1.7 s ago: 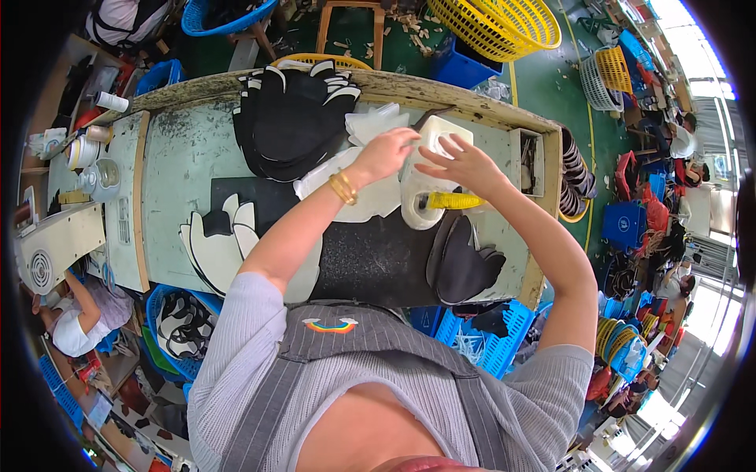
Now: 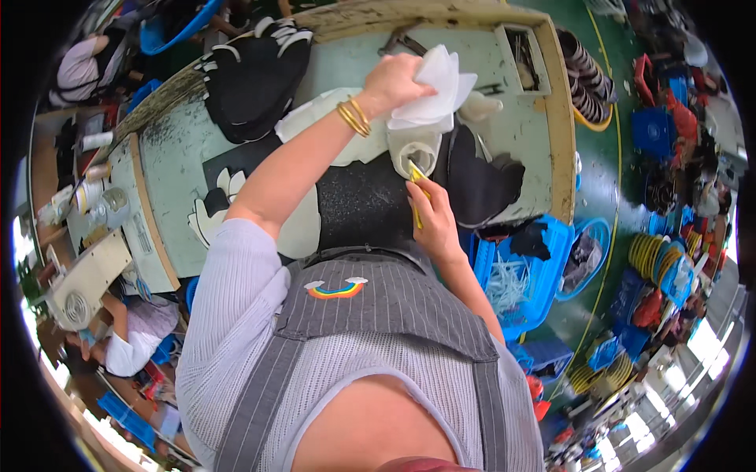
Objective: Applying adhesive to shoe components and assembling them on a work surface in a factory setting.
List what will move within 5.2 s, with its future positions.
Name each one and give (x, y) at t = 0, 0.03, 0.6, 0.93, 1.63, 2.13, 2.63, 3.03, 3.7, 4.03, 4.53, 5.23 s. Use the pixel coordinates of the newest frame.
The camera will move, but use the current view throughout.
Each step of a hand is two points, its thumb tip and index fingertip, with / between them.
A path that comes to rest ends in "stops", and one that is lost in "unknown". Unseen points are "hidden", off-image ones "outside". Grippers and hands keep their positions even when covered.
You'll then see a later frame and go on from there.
yellow glue brush: (416, 195) (416, 195) (440, 198) (442, 200) (441, 184) (458, 176) (479, 163) (475, 180) (438, 189) (309, 199) stops
stack of white crescent pieces: (435, 91) (432, 91) (206, 168) (199, 155) stops
left hand: (434, 94)/(423, 76) (432, 95)/(420, 79) (200, 161)/(200, 157) (210, 225)/(195, 234) (378, 233)/(372, 226) (339, 225)/(334, 218) (251, 222)/(256, 224) (215, 131)/(212, 127) (271, 233)/(269, 226) (285, 238)/(277, 230) (283, 236)/(279, 230) (282, 238)/(277, 238)
right hand: (411, 204)/(408, 185) (412, 203)/(411, 187) (442, 207)/(439, 196) (443, 208)/(438, 194) (442, 180)/(435, 169) (460, 171)/(459, 162) (491, 166)/(488, 154) (488, 184)/(488, 170) (446, 182)/(440, 175) (304, 194)/(304, 188) (294, 190)/(297, 186) (301, 197)/(303, 193)

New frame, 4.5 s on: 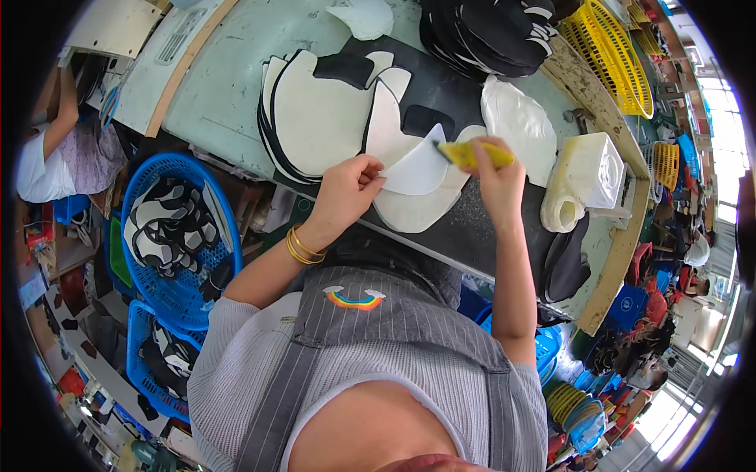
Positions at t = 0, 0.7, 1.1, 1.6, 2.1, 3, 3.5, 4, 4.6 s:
yellow glue brush: (475, 155) (475, 162) (486, 238) (505, 207) (472, 227) (405, 189) (436, 206) (514, 178) (518, 164)
cream and black shoe upper: (416, 198) (416, 198) (416, 198) (416, 198) (416, 198) (414, 165) (415, 169) (217, 66) (219, 66)
translucent white crescent piece: (417, 168) (415, 168) (403, 159) (430, 180) (412, 206) (398, 212) (396, 203) (231, 81) (230, 79)
left hand: (382, 181)/(380, 171) (377, 182)/(370, 176) (369, 171)/(359, 165) (358, 163)/(354, 146) (376, 182)/(378, 172) (375, 128)/(378, 97) (381, 133)/(384, 122) (186, 72)/(172, 68) (361, 28)/(353, 32)
right hand: (476, 144)/(471, 143) (473, 157)/(470, 155) (460, 214)/(470, 203) (474, 185)/(477, 186) (448, 204)/(452, 211) (392, 187)/(407, 185) (427, 203)/(437, 200) (502, 158)/(507, 162) (490, 147)/(496, 150)

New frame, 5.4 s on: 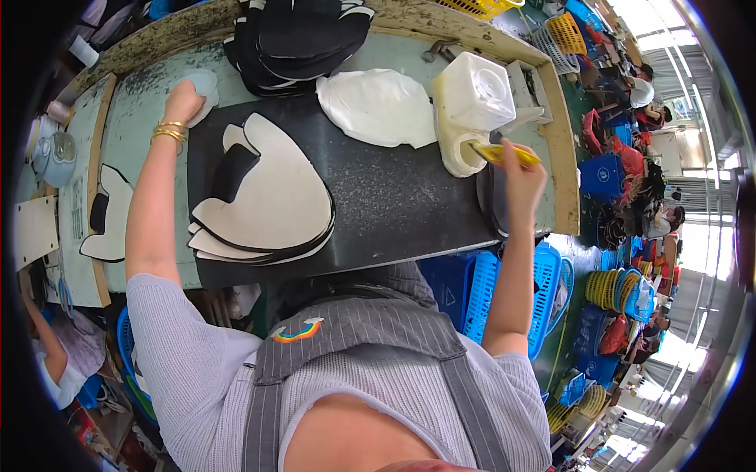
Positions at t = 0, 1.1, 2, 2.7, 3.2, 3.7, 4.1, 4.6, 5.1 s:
yellow glue brush: (503, 155) (486, 164) (472, 171) (492, 164) (516, 163) (447, 149) (331, 125) (339, 173) (309, 120)
translucent white crescent piece: hidden (187, 72) (250, 78) (396, 181) (373, 172) (314, 167) (323, 170) (321, 163) (316, 169)
left hand: (203, 95)/(195, 95) (168, 107)/(167, 102) (216, 126)/(215, 115) (377, 228)/(389, 213) (345, 208)/(346, 199) (299, 219)/(302, 207) (308, 227)/(309, 213) (304, 230)/(306, 217) (302, 228)/(303, 220)
right hand: (507, 141)/(504, 145) (483, 161)/(488, 157) (427, 202)/(437, 214) (486, 164)/(486, 152) (527, 154)/(522, 148) (456, 133)/(445, 127) (319, 121)/(324, 121) (330, 166)/(334, 169) (301, 117)/(306, 112)

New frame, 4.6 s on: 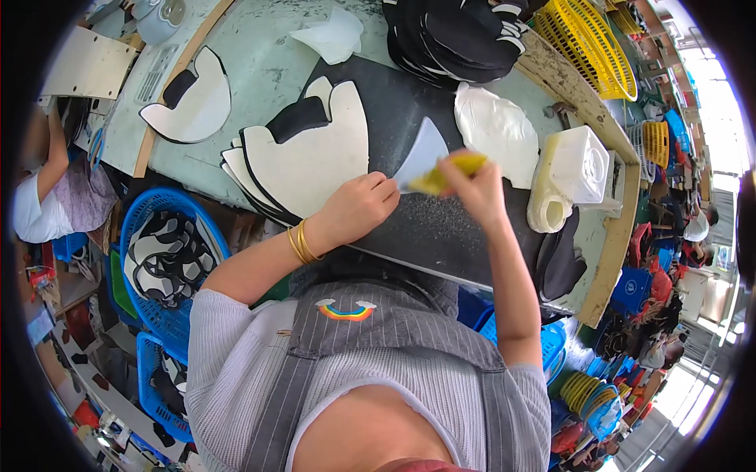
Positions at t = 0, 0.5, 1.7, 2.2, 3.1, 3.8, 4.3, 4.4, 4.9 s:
yellow glue brush: (448, 173) (440, 112) (455, 181) (508, 190) (592, 251) (568, 241) (469, 129) (460, 123) (457, 154)
stack of white crescent pieces: (331, 35) (331, 35) (331, 35) (331, 35) (419, 111) (462, 209) (439, 224) stops
translucent white crescent piece: (424, 156) (420, 159) (418, 163) (389, 36) (246, 42) stops
left hand: (383, 207)/(391, 196) (385, 204)/(389, 197) (397, 119)/(394, 108) (333, 15)/(319, 10) (393, 120)/(400, 85) (438, 229)/(444, 218) (386, 186)/(395, 172) (387, 188)/(394, 174) (379, 188)/(384, 181)
right hand: (441, 163)/(440, 167) (434, 106)/(438, 103) (447, 180)/(450, 180) (512, 188)/(508, 184) (596, 250)/(596, 245) (581, 230)/(578, 227) (470, 116)/(466, 118) (459, 116)/(456, 118) (449, 144)/(448, 146)

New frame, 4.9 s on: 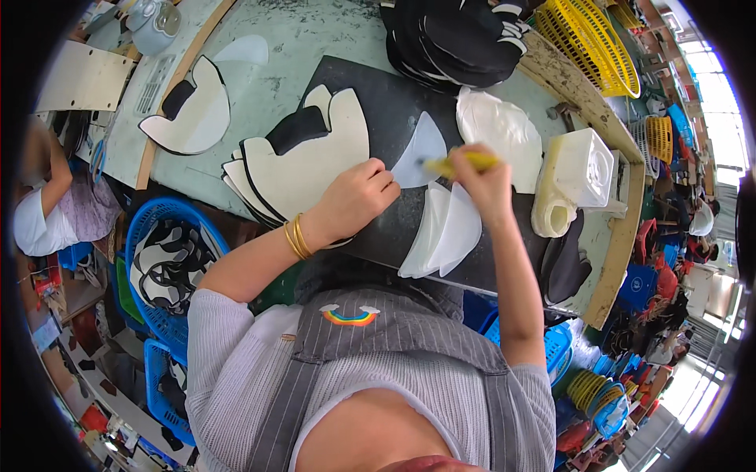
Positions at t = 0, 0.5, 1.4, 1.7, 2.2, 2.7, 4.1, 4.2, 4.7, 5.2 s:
yellow glue brush: (461, 163) (439, 179) (444, 130) (446, 132) (590, 220) (486, 205) (443, 113) (432, 112) (457, 133) (594, 234)
translucent white crescent piece: (421, 153) (423, 149) (405, 128) (405, 126) (356, 61) (323, 56) stops
translucent white crescent piece: hidden hidden hidden hidden hidden (453, 230) (417, 134) (416, 136) (413, 131) (308, 23)
left hand: (382, 198)/(388, 191) (386, 182)/(390, 173) (367, 94)/(360, 79) (367, 95)/(360, 80) (309, 30)/(294, 14) (430, 276)/(441, 262) (381, 110)/(381, 110) (379, 107)/(383, 105) (375, 99)/(378, 90) (256, 32)/(250, 29)
right hand: (453, 153)/(451, 154) (448, 160)/(446, 162) (426, 105)/(431, 106) (432, 130)/(434, 132) (598, 213)/(593, 209) (489, 200)/(486, 202) (437, 110)/(438, 109) (424, 103)/(427, 103) (452, 131)/(452, 132) (608, 227)/(600, 224)

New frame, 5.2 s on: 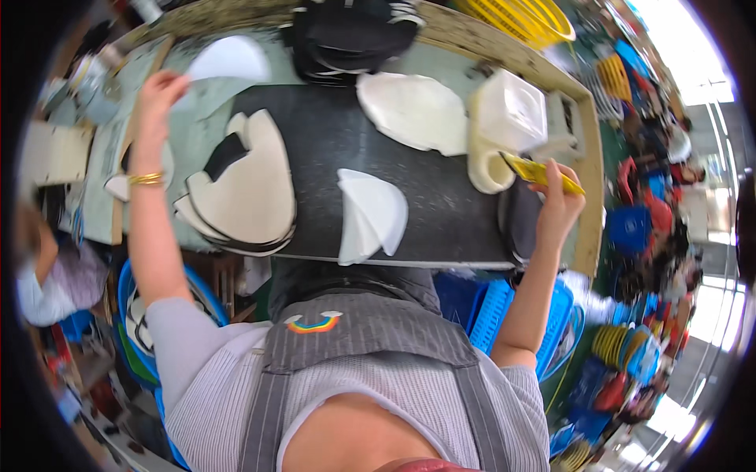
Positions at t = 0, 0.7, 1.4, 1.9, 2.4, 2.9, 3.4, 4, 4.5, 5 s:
yellow glue brush: (541, 175) (393, 167) (438, 228) (330, 96) (361, 112) (532, 179) (389, 169) (405, 209) (421, 203) (347, 101)
translucent white crescent piece: (232, 60) (210, 100) (210, 100) (210, 100) (210, 100) hidden hidden hidden hidden hidden
translucent white crescent piece: hidden (391, 210) (396, 203) (338, 127) (337, 122) (217, 78) (212, 102) stops
translucent white crescent piece: hidden hidden hidden hidden hidden hidden (382, 210) (377, 205) (373, 204) (322, 141)
left hand: (186, 80)/(182, 78) (386, 264)/(390, 246) (377, 261)/(378, 252) (295, 111)/(295, 110) (295, 109)/(293, 108) (180, 84)/(177, 85) (375, 260)/(379, 242) (359, 259)/(363, 245) (353, 255)/(357, 245) (292, 117)/(290, 110)
right hand: (553, 163)/(545, 163) (382, 167)/(389, 170) (437, 218)/(437, 219) (323, 96)/(328, 94) (353, 108)/(356, 114) (539, 163)/(533, 168) (382, 161)/(386, 166) (399, 205)/(403, 207) (416, 197)/(418, 201) (339, 99)/(342, 99)

